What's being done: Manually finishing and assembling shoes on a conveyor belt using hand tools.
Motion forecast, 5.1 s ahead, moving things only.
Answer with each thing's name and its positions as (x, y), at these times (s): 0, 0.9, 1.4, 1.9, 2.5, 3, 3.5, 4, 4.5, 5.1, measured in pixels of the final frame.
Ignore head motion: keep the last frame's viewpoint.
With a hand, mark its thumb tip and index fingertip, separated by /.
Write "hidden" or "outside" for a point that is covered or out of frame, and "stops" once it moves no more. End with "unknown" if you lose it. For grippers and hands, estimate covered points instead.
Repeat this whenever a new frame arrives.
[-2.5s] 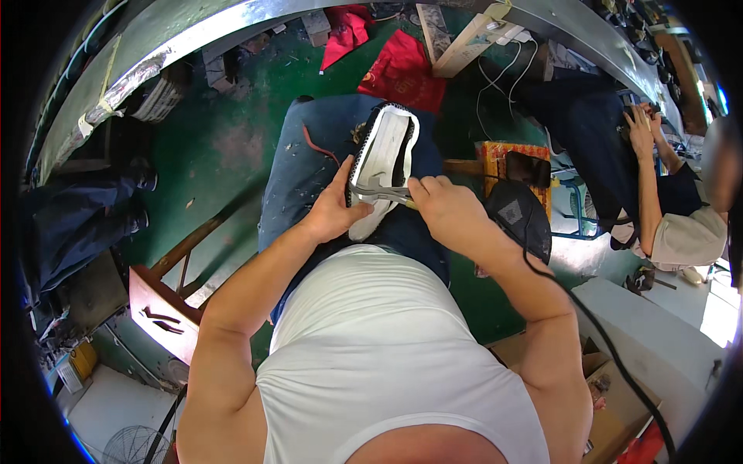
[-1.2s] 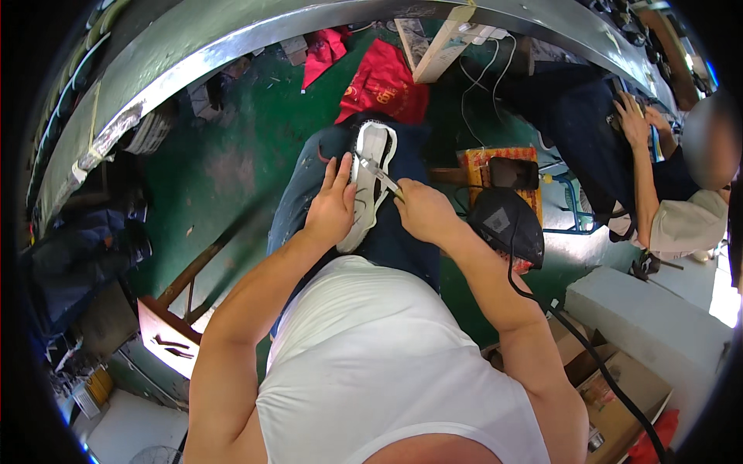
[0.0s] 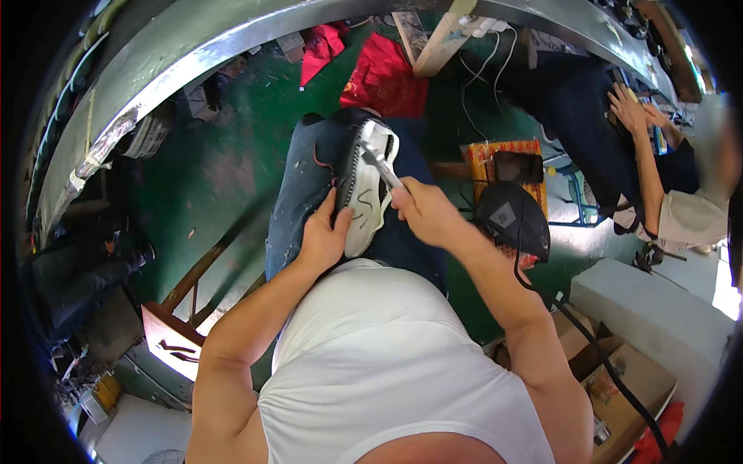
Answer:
black shoe with reddish-brown laces: (368, 186) (356, 188) (373, 197) (371, 189) (369, 185) (372, 197) (371, 174) (344, 182) (349, 193) (348, 192)
lasting pliers with yellow handles: (385, 172) (410, 195) (388, 200) (392, 189) (391, 144) (385, 181) (409, 125) outside stops
left hand: (347, 211)/(324, 186) (340, 209)/(335, 186) (344, 195)/(342, 181) (367, 196)/(338, 161) (364, 191)/(364, 155) (363, 219)/(333, 182) (391, 213)/(334, 168) (320, 152)/(339, 155) (323, 203)/(327, 199) (321, 181)/(329, 188)
right hand: (393, 192)/(399, 199) (417, 229)/(416, 220) (417, 227)/(426, 218) (406, 205)/(412, 193) (399, 170)/(401, 181) (390, 188)/(404, 198) (410, 153)/(412, 167) (397, 21)/(411, 26) (384, 211)/(383, 216) (383, 167)/(379, 179)

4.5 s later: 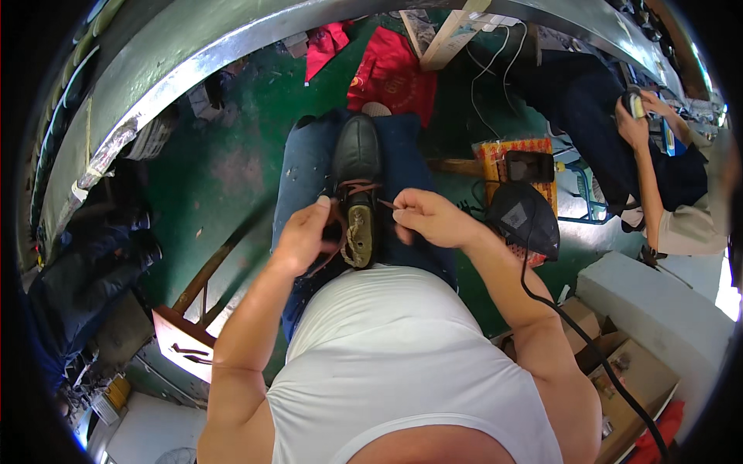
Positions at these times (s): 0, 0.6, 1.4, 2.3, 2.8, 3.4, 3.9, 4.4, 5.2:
black shoe with reddish-brown laces: (358, 191) (356, 189) (353, 188) (357, 182) (356, 176) (363, 190) (303, 174) outside outside
left hand: (331, 202)/(334, 196) (328, 180)/(336, 186) (345, 176)/(350, 169) (290, 185)/(293, 194) (347, 191)/(358, 174) (337, 215)/(337, 201) (286, 217)/(286, 130) outside unknown
right hand: (395, 210)/(393, 214) (393, 163)/(388, 175) (367, 178)/(354, 181) (417, 199)/(427, 198) (365, 190)/(366, 186) (410, 194)/(413, 188) outside outside outside

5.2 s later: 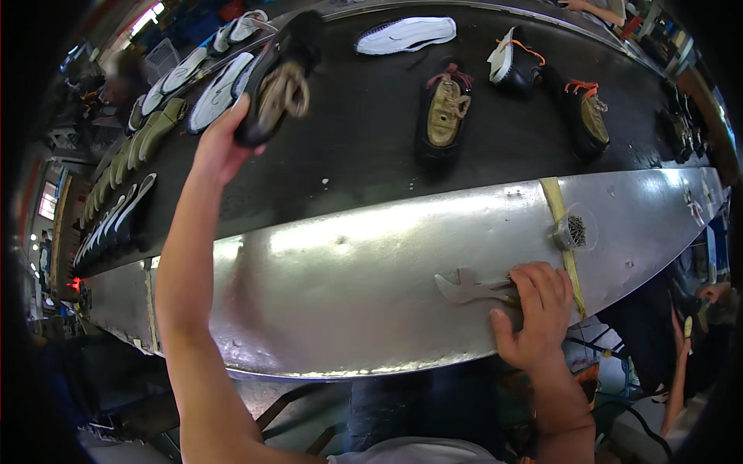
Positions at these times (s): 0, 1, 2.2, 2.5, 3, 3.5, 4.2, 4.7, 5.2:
lasting pliers with yellow handles: (488, 290) (488, 290) (415, 443) (437, 433) outside outside (418, 462) outside (436, 457)
black shoe with black laces: (280, 79) (388, 420) stops
black shoe with orange laces: (245, 74) (282, 58) (386, 459) (406, 444) outside outside outside outside (401, 460)
left hand: (241, 98)/(261, 100) (273, 76)/(246, 81) (378, 456)/(358, 432) (312, 418)/(310, 406) outside/(390, 436) outside/(394, 448) (384, 457)/(381, 442) (386, 460)/(387, 441) (390, 454)/(379, 424)
right hand: (499, 312)/(517, 275) (496, 320)/(512, 282) (400, 454)/(410, 436) (421, 444)/(423, 429) outside/(439, 459) outside outside/(430, 458) outside outside/(441, 453)

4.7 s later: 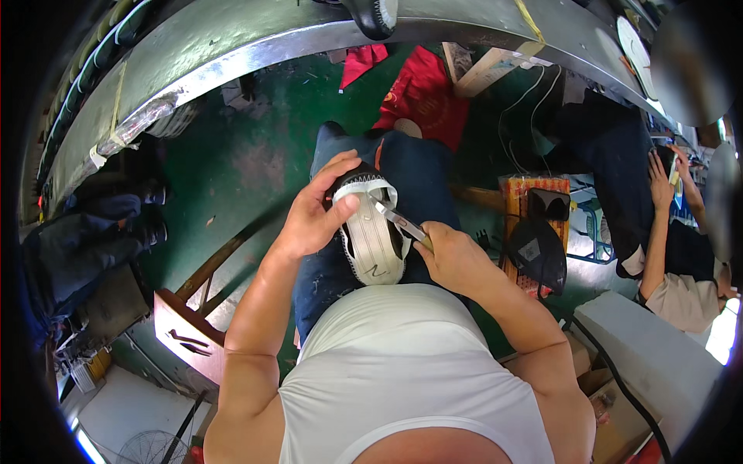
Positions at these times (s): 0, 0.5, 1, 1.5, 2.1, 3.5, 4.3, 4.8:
lasting pliers with yellow handles: (401, 223) (417, 189) (449, 190) (416, 234) (417, 195) (408, 228) (450, 221) (434, 223)
black shoe with orange laces: (370, 229) (372, 220) (400, 209) (405, 213) (402, 204) (405, 202) (399, 214) (406, 216)
left hand: (356, 198)/(357, 165) (359, 202)/(346, 160) (377, 221)/(378, 180) (380, 233)/(380, 201) (373, 197)/(371, 180) (400, 261)/(368, 205) (392, 216)/(381, 171) (383, 204)/(380, 206)
right hand: (418, 246)/(423, 235) (408, 227)/(419, 214) (438, 224)/(449, 215) (444, 257)/(447, 242) (441, 218)/(444, 202) (416, 255)/(428, 252) (454, 252)/(452, 242) (451, 250)/(455, 246)

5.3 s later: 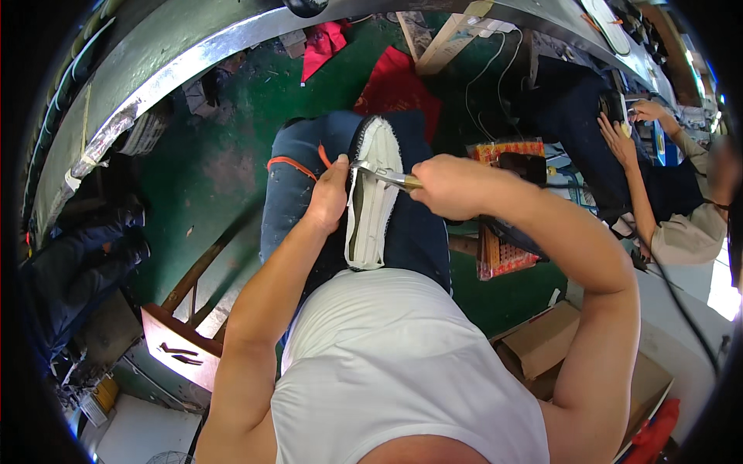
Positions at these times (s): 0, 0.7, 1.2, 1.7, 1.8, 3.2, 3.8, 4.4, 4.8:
lasting pliers with yellow handles: (390, 176) (383, 195) (411, 177) (406, 202) (399, 207) (381, 173) (406, 154) (362, 143) (397, 221)
black shoe with orange laces: (371, 193) (364, 185) (361, 190) stops
left hand: (341, 159)/(359, 166) (354, 158)/(353, 151) (366, 162)/(355, 156) (344, 207)/(326, 186) (334, 210)/(327, 201) (352, 190)/(324, 161) (351, 187)/(347, 152) (353, 186)/(317, 160) (362, 185)/(330, 153)
right hand: (420, 200)/(432, 196) (380, 214)/(379, 226) (434, 200)/(416, 204) (427, 225)/(413, 208) (421, 230)/(409, 204) (389, 197)/(402, 197) (410, 161)/(407, 176) (374, 154)/(398, 163) (411, 240)/(426, 237)

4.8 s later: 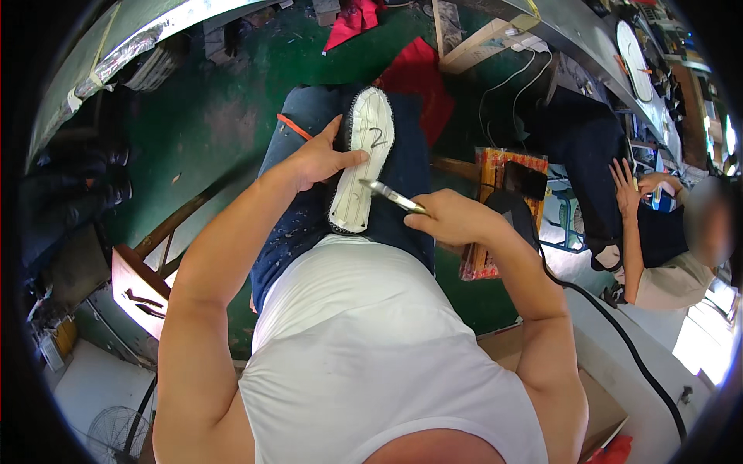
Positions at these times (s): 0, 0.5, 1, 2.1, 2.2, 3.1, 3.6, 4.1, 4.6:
lasting pliers with yellow handles: (396, 198) (372, 193) (371, 198) (392, 178) (416, 148) (508, 8) stops
black shoe with orange laces: (362, 160) (365, 154) (364, 158) (373, 162) (368, 165) (350, 158) (351, 150) (352, 141) (356, 150)
left hand: (369, 155)/(341, 120) (370, 157)/(344, 115) (371, 160)/(345, 118) (365, 196)/(339, 143) (366, 151)/(332, 131) (322, 157)/(331, 142) (286, 126)/(296, 120) (356, 140)/(362, 139) (243, 140)/(250, 144)
right hand: (407, 220)/(421, 221) (389, 219)/(405, 208) (389, 224)/(406, 214) (406, 193)/(419, 199) (420, 175)/(426, 188) (391, 203)/(399, 206) (377, 141)/(384, 141) (386, 61)/(378, 71) (415, 137)/(411, 142)

